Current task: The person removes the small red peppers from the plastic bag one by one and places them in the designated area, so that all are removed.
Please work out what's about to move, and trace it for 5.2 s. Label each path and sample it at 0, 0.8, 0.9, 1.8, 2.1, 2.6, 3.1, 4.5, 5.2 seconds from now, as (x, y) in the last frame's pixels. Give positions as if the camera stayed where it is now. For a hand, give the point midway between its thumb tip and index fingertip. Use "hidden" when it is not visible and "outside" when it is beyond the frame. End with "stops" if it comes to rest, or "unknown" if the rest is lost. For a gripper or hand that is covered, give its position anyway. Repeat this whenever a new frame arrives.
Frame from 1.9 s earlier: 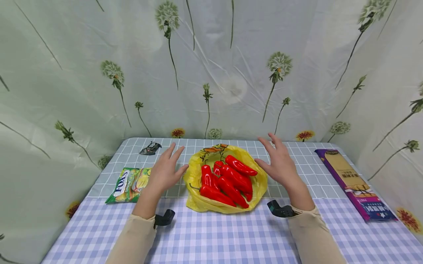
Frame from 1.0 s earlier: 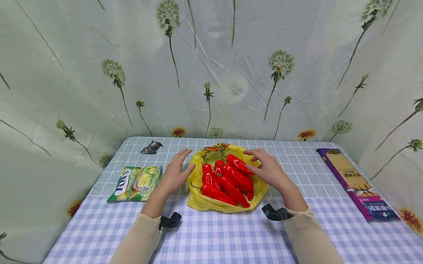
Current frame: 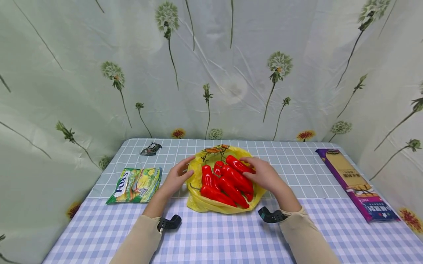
small red pepper: (239, 165) (240, 162) (240, 161) (262, 145) (268, 147) (275, 152) (279, 156) (275, 157) (276, 158)
right hand: (240, 168) (244, 165) (245, 164) (266, 149) (273, 150) (280, 155) (286, 160) (276, 154) (255, 152)

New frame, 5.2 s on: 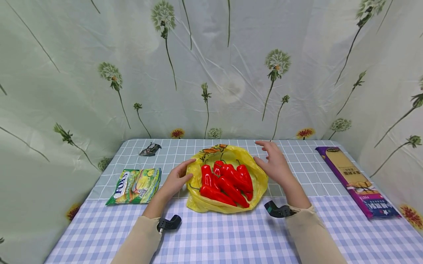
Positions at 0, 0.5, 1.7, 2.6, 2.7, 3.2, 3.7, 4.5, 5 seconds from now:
small red pepper: (236, 177) (236, 177) (235, 176) (237, 169) (238, 165) (247, 155) (255, 150) (274, 144) (283, 147)
right hand: (254, 151) (241, 162) (229, 177) (233, 169) (234, 166) (243, 157) (251, 154) (272, 147) (282, 148)

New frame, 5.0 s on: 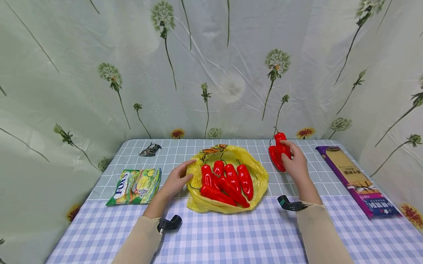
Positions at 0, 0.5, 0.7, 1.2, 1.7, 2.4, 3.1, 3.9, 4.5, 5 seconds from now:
small red pepper: (283, 147) (289, 153) (289, 155) (287, 156) (284, 156) stops
right hand: (282, 147) (288, 152) (289, 154) (288, 157) (285, 158) (283, 157) (273, 150) (244, 159) (236, 165) (229, 173)

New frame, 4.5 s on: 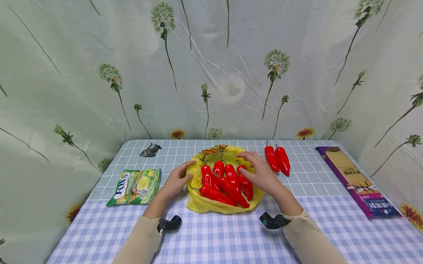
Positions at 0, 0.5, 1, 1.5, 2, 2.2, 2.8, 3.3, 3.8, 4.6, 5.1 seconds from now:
small red pepper: (232, 191) (232, 191) (232, 191) (232, 191) (230, 189) (230, 189) (229, 189) (229, 188) (233, 179) (239, 168) (247, 162)
right hand: (236, 165) (229, 173) (225, 181) (224, 187) (225, 189) (225, 189) (225, 189) (224, 186) (228, 176) (236, 165) (245, 158)

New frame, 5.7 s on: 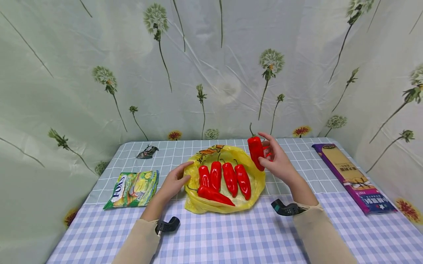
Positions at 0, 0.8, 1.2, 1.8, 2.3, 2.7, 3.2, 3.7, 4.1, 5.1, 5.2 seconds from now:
small red pepper: (256, 152) (274, 145) (282, 144) (290, 146) (292, 151) (292, 155) (288, 157) (285, 157) stops
right hand: (257, 147) (275, 140) (286, 138) (295, 141) (295, 148) (294, 153) (292, 156) (288, 157) (285, 157) (280, 150) (277, 150)

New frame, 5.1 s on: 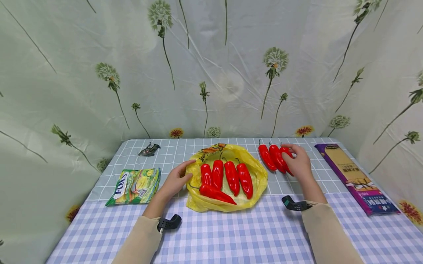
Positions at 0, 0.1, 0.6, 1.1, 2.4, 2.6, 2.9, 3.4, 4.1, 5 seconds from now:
right hand: (283, 150) (279, 149) (269, 146) (253, 152) (221, 183) (219, 185) (217, 189) (215, 194) (214, 196) (219, 187)

